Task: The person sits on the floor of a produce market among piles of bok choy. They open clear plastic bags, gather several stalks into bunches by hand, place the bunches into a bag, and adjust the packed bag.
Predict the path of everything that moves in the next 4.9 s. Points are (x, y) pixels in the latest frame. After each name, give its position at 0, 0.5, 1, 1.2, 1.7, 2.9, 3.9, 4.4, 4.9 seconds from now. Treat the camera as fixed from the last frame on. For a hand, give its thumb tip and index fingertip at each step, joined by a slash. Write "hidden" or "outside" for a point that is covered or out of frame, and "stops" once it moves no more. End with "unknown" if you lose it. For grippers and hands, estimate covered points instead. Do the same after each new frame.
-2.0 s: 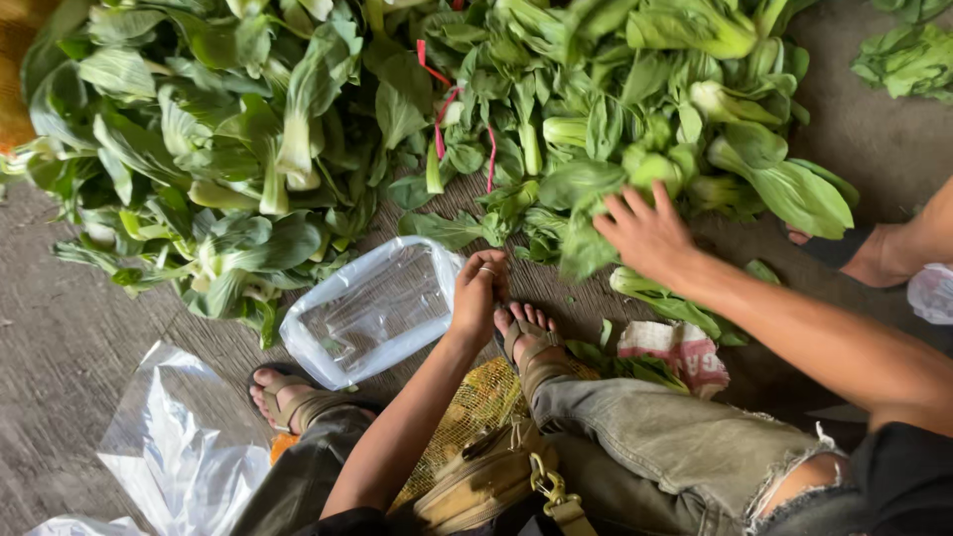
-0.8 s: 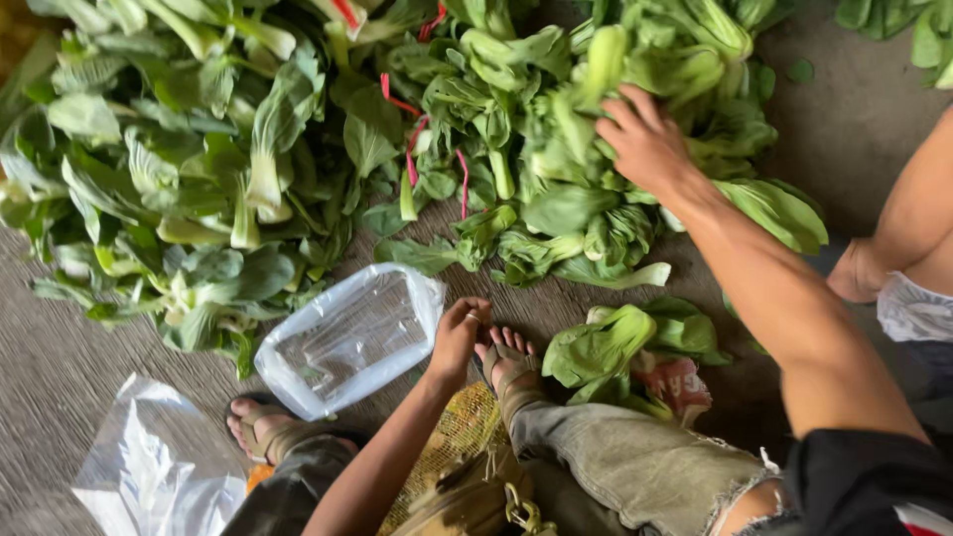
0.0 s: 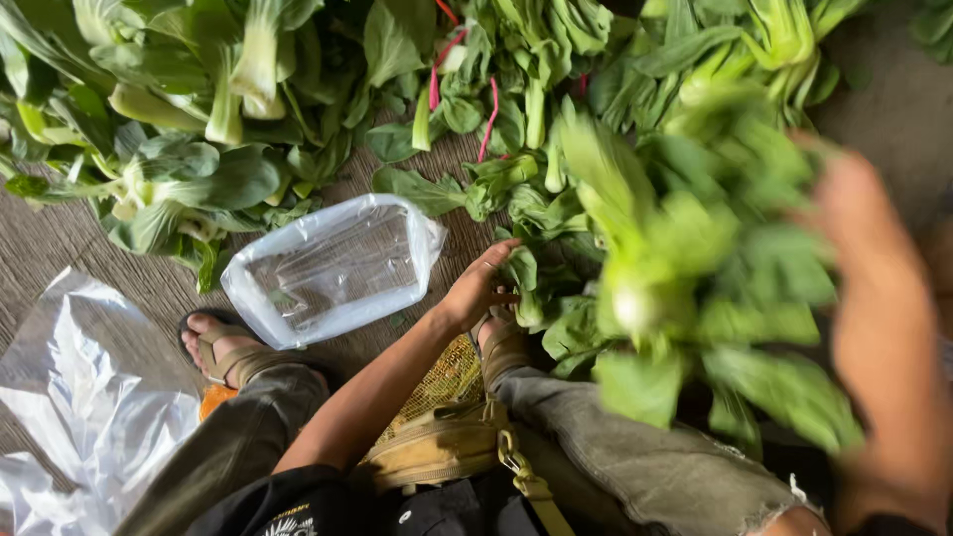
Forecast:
bunch of small bok choy: hidden hidden hidden hidden (480, 188) (551, 250) (465, 308) (534, 242) (506, 231)
tan canvas pouch: (432, 447) (432, 447) (432, 447) (432, 447) (432, 447) outside hidden hidden hidden
left hand: (494, 253)/(511, 242) (492, 267)/(494, 247) (554, 204)/(523, 180) (558, 192)/(515, 149) (425, 199)/(422, 140) (371, 453)/(341, 442) outside (537, 266)/(544, 194) (534, 286)/(501, 166)
right hand: (762, 185)/(778, 160) (704, 183)/(698, 170) (713, 147)/(732, 113) (620, 180)/(610, 163) (622, 149)/(630, 121) (541, 270)/(557, 214) (456, 339)/(468, 248) (539, 284)/(528, 173) (529, 232)/(538, 180)

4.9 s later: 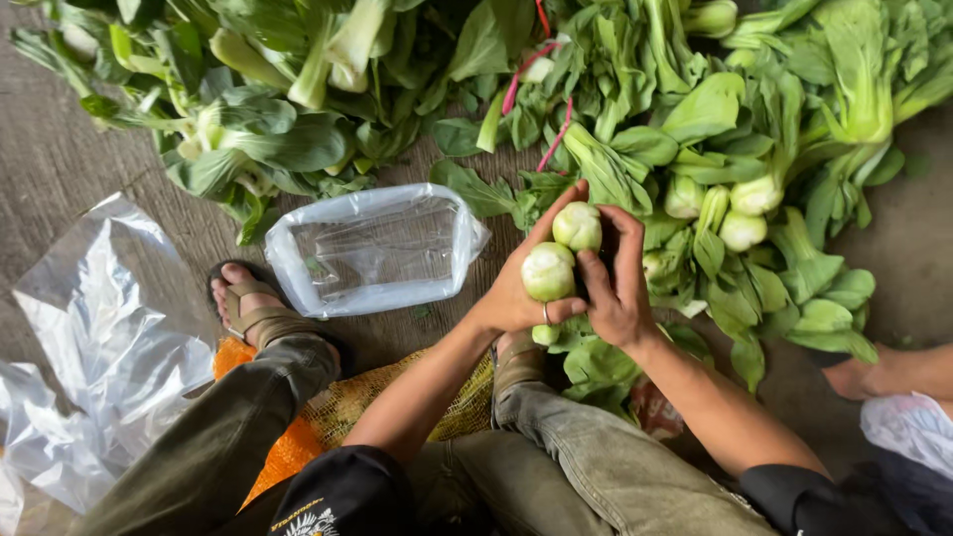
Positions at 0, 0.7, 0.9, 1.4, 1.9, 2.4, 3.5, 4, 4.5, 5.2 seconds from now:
bunch of small bok choy: (563, 253) (401, 179) (427, 196) (562, 222) (590, 247) (583, 264) (533, 264) (448, 218) (463, 219) (546, 265)
slim bok choy stalk: hidden hidden hidden hidden hidden hidden hidden hidden (680, 194) (647, 228)
left hand: (583, 313)/(572, 189) (405, 188)/(395, 141) (427, 200)/(429, 158) (573, 305)/(566, 195) (596, 354)/(570, 192) (568, 360)/(583, 224) (574, 342)/(508, 204) (458, 296)/(402, 138) (473, 302)/(435, 144) (537, 352)/(561, 202)
right hand: (585, 258)/(603, 210) (590, 150)/(590, 111) (622, 179)/(625, 132) (581, 208)/(609, 165) (624, 268)/(619, 204) (620, 249)/(621, 208) (614, 266)/(564, 218) (570, 319)/(517, 306) (636, 258)/(634, 226) (637, 248)/(682, 187)

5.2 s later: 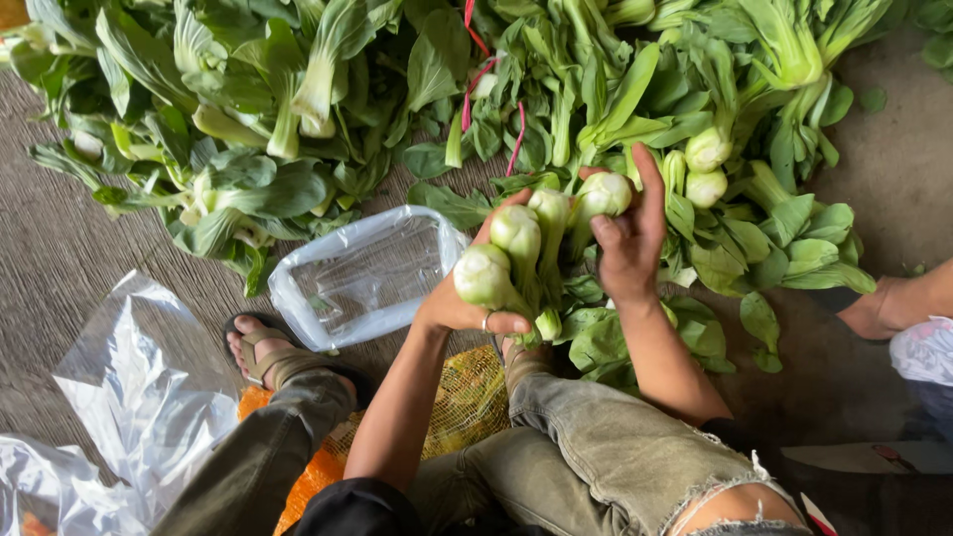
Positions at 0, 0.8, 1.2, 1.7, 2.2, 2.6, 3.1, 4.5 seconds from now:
clear plastic bag with rolled rim: (368, 277) (368, 277) (368, 277) (368, 277) (368, 277) (368, 277) (368, 277) (389, 269)
bunch of small bok choy: (517, 250) (468, 231) (493, 236) (466, 223) (446, 212) (502, 217) (543, 217) (355, 279)
slim bok choy stalk: (603, 198) (586, 278) stops
left hand: (523, 332)/(521, 192) (488, 282)/(461, 174) (518, 293)/(490, 179) (491, 268)/(457, 164) (480, 275)/(433, 159) (512, 299)/(494, 173) (583, 280)/(511, 182) (361, 279)/(382, 243)
right hand: (599, 219)/(628, 156) (570, 189)/(570, 183) (596, 138)/(612, 123) (599, 251)/(562, 223) (539, 224)/(533, 204) (544, 188)/(555, 142) (606, 195)/(559, 140) (465, 240)/(475, 221)

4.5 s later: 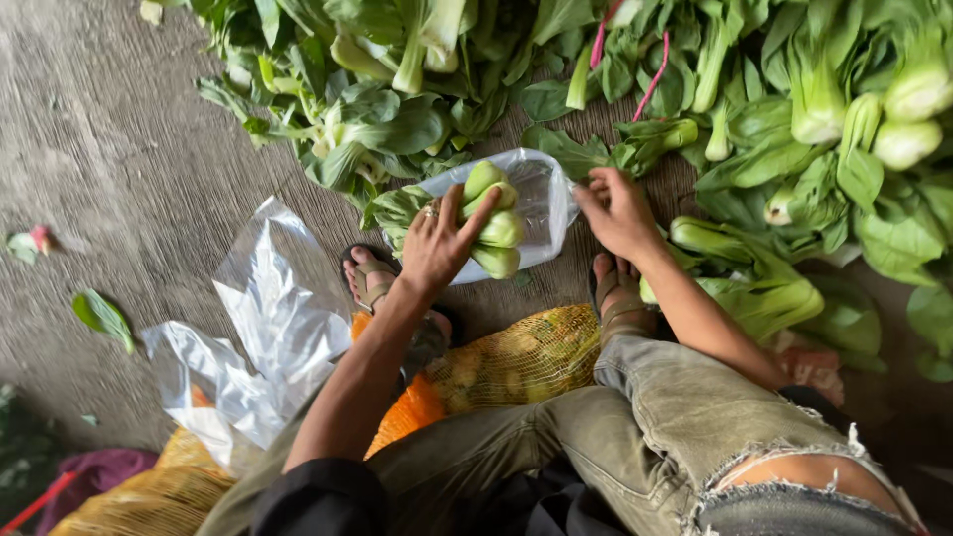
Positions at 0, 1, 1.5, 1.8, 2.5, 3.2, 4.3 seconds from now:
clear plastic bag with rolled rim: (499, 213) (468, 217) (468, 213) (472, 213) (469, 210) (513, 201) (509, 203)
bunch of small bok choy: (465, 220) (483, 212) (473, 212) (475, 207) (477, 206) (515, 198) (513, 201)
left hand: (468, 222)/(495, 185) (538, 216)/(523, 174) (535, 216)/(520, 172) (541, 225)/(532, 184) (541, 230)/(540, 194) (439, 232)/(403, 199) (541, 185)/(542, 153)
right hand: (578, 189)/(590, 170) (551, 209)/(550, 199) (548, 205)/(559, 197) (533, 155)/(537, 144) (517, 145)/(519, 143) (587, 164)/(599, 168) (593, 171)/(601, 158)

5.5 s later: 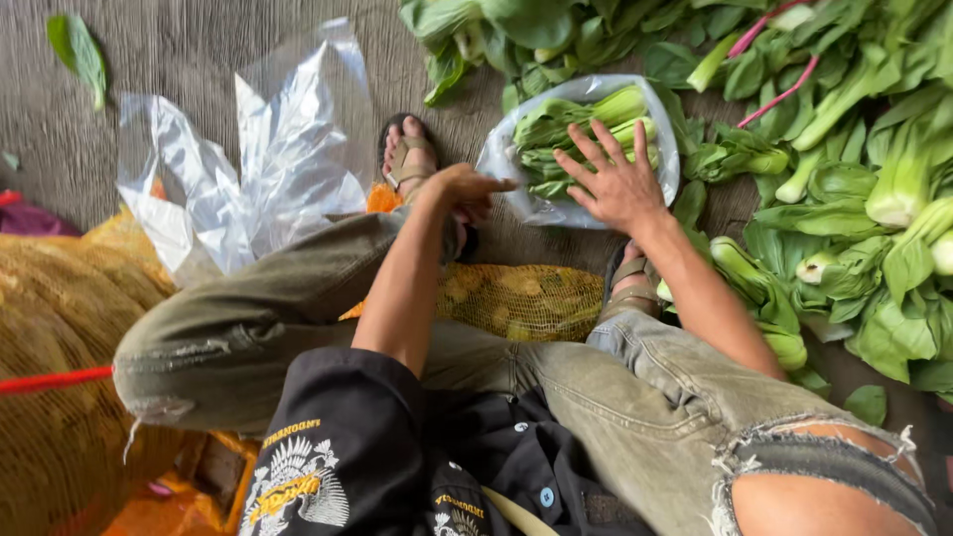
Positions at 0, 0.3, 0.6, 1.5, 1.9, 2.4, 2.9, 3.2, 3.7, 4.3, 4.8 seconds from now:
bunch of thick bok choy: hidden hidden hidden hidden hidden (733, 186) (706, 236) (694, 238) (629, 218) (649, 164) (702, 215)
left hand: (511, 184)/(486, 205) (515, 204)/(489, 201) (518, 188)/(509, 170) (497, 111)/(492, 93) (421, 197)/(421, 194) (653, 24)/(620, 33) (607, 145)/(710, 106) (681, 176)/(753, 137) (653, 207)/(663, 160) (665, 202)/(688, 122) (694, 267)/(759, 99)
right hand: (563, 192)/(550, 151) (549, 192)/(524, 156) (547, 192)/(521, 157) outside outside/(944, 185) (721, 204)/(738, 139) (680, 267)/(719, 168) (662, 274)/(689, 201) (792, 171)/(791, 138) outside (793, 216)/(830, 127)

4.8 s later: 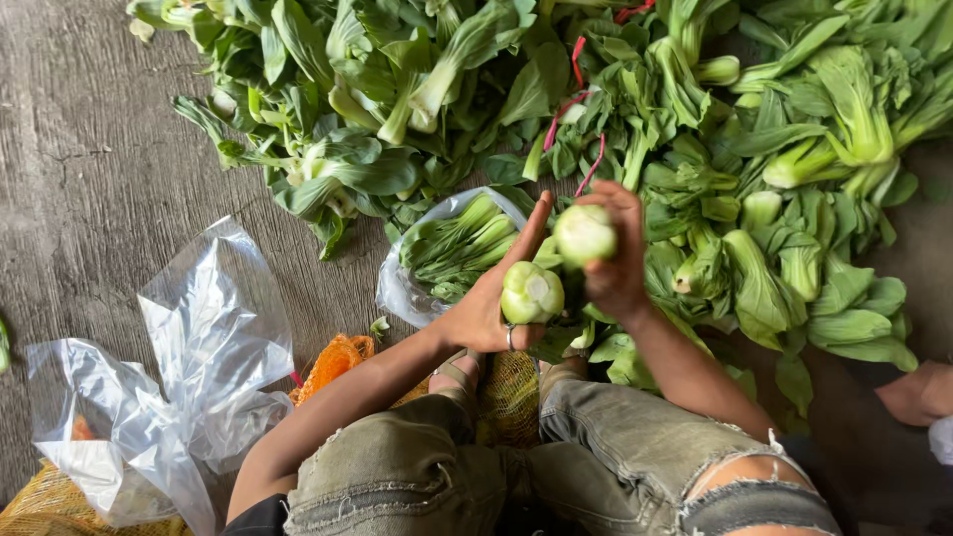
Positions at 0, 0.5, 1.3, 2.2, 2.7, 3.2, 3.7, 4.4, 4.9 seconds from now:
bunch of thick bok choy: (533, 295) (554, 280) (467, 265) (532, 316) (471, 279) (490, 297) (551, 306) (569, 287) (518, 271)
leafy bok choy stalk: (759, 283) (759, 283) (758, 285) (717, 218) (628, 254) (586, 182) stops
left hand: (539, 339)/(538, 199) (567, 350)/(544, 215) (485, 289)/(457, 235) (528, 362)/(531, 260) (481, 309)/(466, 258) (506, 341)/(490, 248) (535, 376)/(553, 264) (576, 357)/(554, 241) (548, 326)/(503, 219)
right hand: (603, 269)/(607, 193) (613, 272)/(550, 213) (746, 262)/(768, 247) (738, 233)/(757, 185) (675, 244)/(661, 240) (813, 287)/(863, 267) (627, 281)/(641, 215) (636, 280)/(600, 205) (594, 246)/(567, 201)

